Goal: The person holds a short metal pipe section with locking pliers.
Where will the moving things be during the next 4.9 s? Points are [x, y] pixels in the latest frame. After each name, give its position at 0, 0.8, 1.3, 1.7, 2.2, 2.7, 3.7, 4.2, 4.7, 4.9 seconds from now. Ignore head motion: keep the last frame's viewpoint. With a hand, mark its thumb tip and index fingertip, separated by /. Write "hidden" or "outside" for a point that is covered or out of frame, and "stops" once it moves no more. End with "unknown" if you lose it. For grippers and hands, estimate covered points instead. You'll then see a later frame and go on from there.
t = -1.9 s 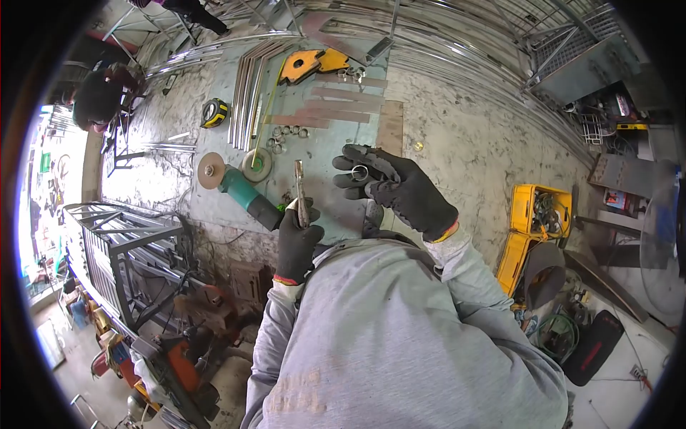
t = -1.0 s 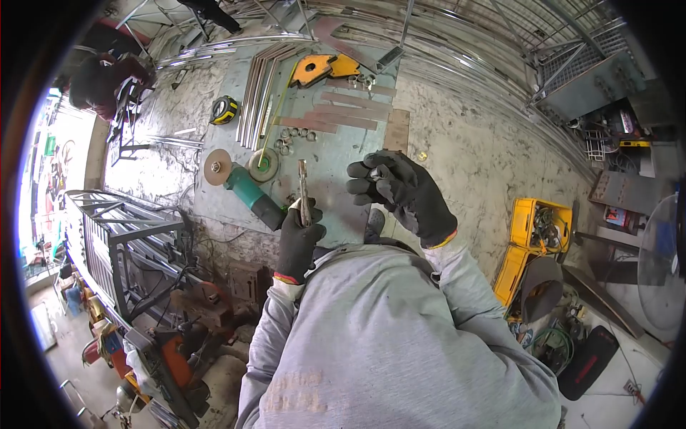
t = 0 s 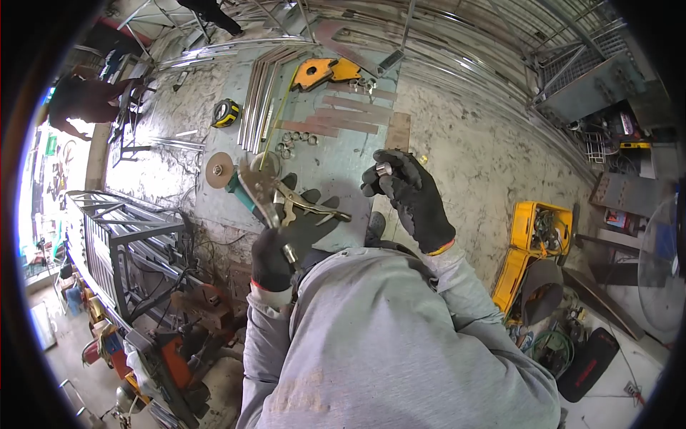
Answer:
rusty locking pliers: [274, 206] [312, 200] [328, 217] [333, 213] [338, 212] [343, 216] [330, 209] stops
short metal pipe section: [384, 169] [375, 161] [387, 189] [385, 197] [392, 200] [397, 204] [380, 198] stops
left hand: [284, 228]/[303, 185] [324, 257]/[328, 203] [294, 225]/[316, 180] [293, 204]/[324, 168] [296, 203]/[327, 175] [302, 213]/[334, 179] [288, 207]/[319, 171] [290, 205]/[315, 170] [291, 204]/[314, 177] [292, 203]/[313, 178]
right hand: [381, 181]/[375, 158] [387, 167]/[373, 146] [385, 190]/[373, 171] [398, 188]/[374, 180] [384, 206]/[382, 182] [396, 210]/[386, 183] [396, 201]/[381, 178] [404, 195]/[382, 175] [404, 199]/[377, 164] [402, 185]/[368, 160]

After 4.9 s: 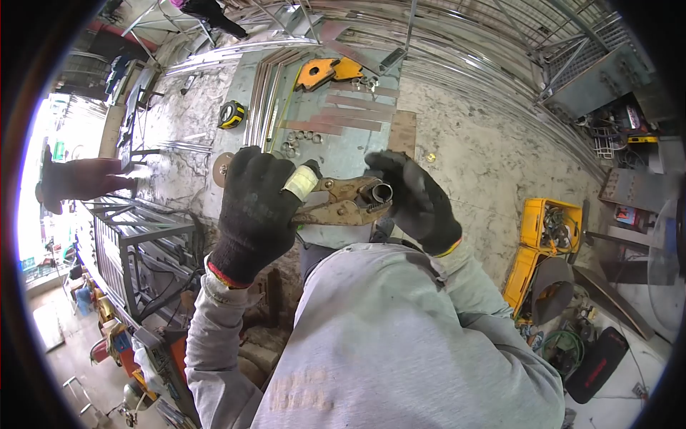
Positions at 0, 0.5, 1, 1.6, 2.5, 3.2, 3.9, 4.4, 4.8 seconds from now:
rusty locking pliers: [332, 202] [365, 195] [378, 191] [357, 181] [355, 179] [352, 179] [349, 186] [384, 183] [387, 190]
short metal pipe section: [382, 193] [409, 176] [423, 174] [400, 166] [400, 171] [398, 174] [395, 175] [420, 163] [431, 169]
left hand: [292, 197]/[311, 173] [321, 196]/[337, 169] [341, 197]/[348, 180] [321, 192]/[328, 175] [313, 186]/[333, 154] [316, 174]/[333, 155] [308, 200]/[328, 161] [341, 198]/[348, 165] [351, 196]/[356, 175]
right hand: [400, 177]/[367, 155] [451, 143]/[409, 171] [456, 136]/[431, 173] [424, 151]/[391, 143] [416, 152]/[389, 148] [407, 158]/[388, 154] [409, 158]/[387, 154] [468, 143]/[418, 151] [463, 135]/[436, 169]

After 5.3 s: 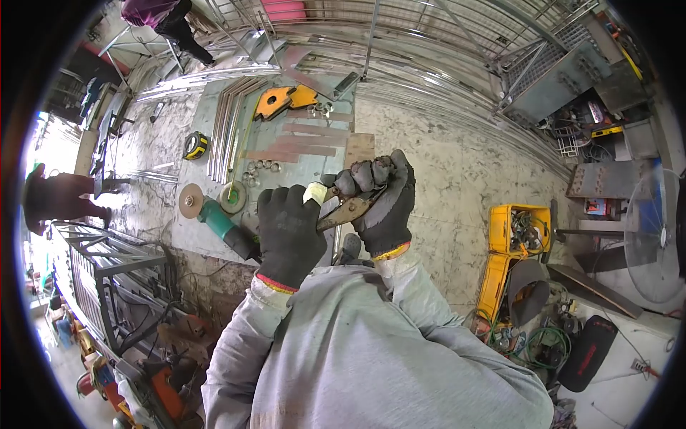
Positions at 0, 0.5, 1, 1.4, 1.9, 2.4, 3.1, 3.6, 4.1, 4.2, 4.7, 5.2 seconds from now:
rusty locking pliers: [340, 209] [303, 218] [305, 213] [305, 210] [310, 211] [310, 212] [332, 216] [338, 215] [335, 212] [331, 207] [316, 213] [312, 218]
short metal pipe section: [360, 199] [344, 209] [337, 196] [337, 193] [344, 191] [345, 191] [367, 190] [372, 186] [367, 183] [362, 186] [350, 197] [353, 209]
left hand: [310, 221]/[311, 206] [265, 227]/[281, 196] [267, 225]/[279, 194] [268, 224]/[276, 193] [279, 228]/[286, 194] [282, 228]/[285, 197] [300, 224]/[301, 207] [309, 224]/[309, 207] [304, 229]/[307, 199] [300, 226]/[299, 205] [280, 226]/[288, 200] [277, 215]/[285, 198]
right hand: [401, 150]/[385, 187] [347, 190]/[331, 190] [350, 188]/[340, 183] [351, 189]/[346, 177] [360, 187]/[355, 177] [375, 172]/[344, 167] [392, 157]/[362, 186] [391, 154]/[376, 189] [384, 154]/[367, 180] [380, 158]/[347, 168] [363, 182]/[346, 178] [356, 199]/[338, 167]

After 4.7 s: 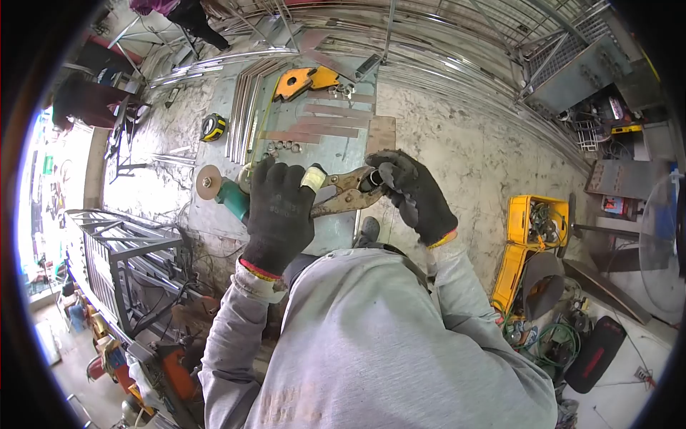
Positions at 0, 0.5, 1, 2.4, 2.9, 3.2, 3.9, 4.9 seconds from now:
rusty locking pliers: [339, 194] [336, 199] [339, 211] [358, 193] [351, 199] [325, 202] [320, 199] [339, 202]
short metal pipe section: [375, 178] [378, 190] [381, 206] [390, 166] [384, 173] [366, 194] [352, 183] [371, 183]
left hand: [301, 207]/[310, 181] [300, 195]/[308, 178] [299, 201]/[321, 179] [334, 208]/[330, 187] [322, 213]/[324, 185] [289, 211]/[303, 179] [289, 213]/[293, 187] [309, 218]/[308, 199]
right hand: [389, 164]/[370, 159] [381, 181]/[363, 147] [392, 204]/[344, 170] [412, 135]/[385, 164] [400, 144]/[368, 157] [378, 162]/[348, 165] [363, 176]/[351, 170] [400, 153]/[349, 152]

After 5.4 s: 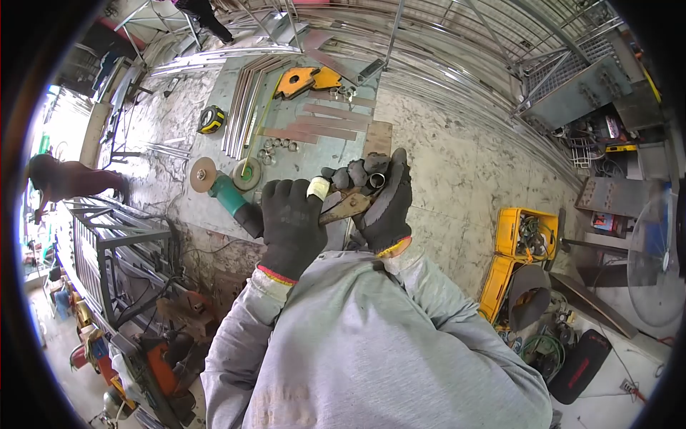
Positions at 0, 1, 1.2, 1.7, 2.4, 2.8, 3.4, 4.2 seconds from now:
rusty locking pliers: [344, 204] [332, 196] [332, 198] [329, 210] [358, 192] [361, 203] [354, 208] [263, 243]
short metal pipe section: [376, 180] [361, 176] [372, 181] [376, 210] [390, 174] [393, 177] [382, 181] hidden
left hand: [316, 213]/[317, 192] [303, 215]/[302, 193] [296, 210]/[301, 189] [291, 211]/[313, 183] [324, 209]/[326, 184] [332, 214]/[332, 186] [332, 223]/[330, 198] [272, 275]/[255, 245]
right hand: [406, 151]/[372, 170] [376, 171]/[360, 160] [376, 176]/[361, 156] [374, 198]/[340, 163] [422, 157]/[370, 155] [419, 150]/[384, 173] [394, 160]/[385, 175] [326, 162]/[314, 154]

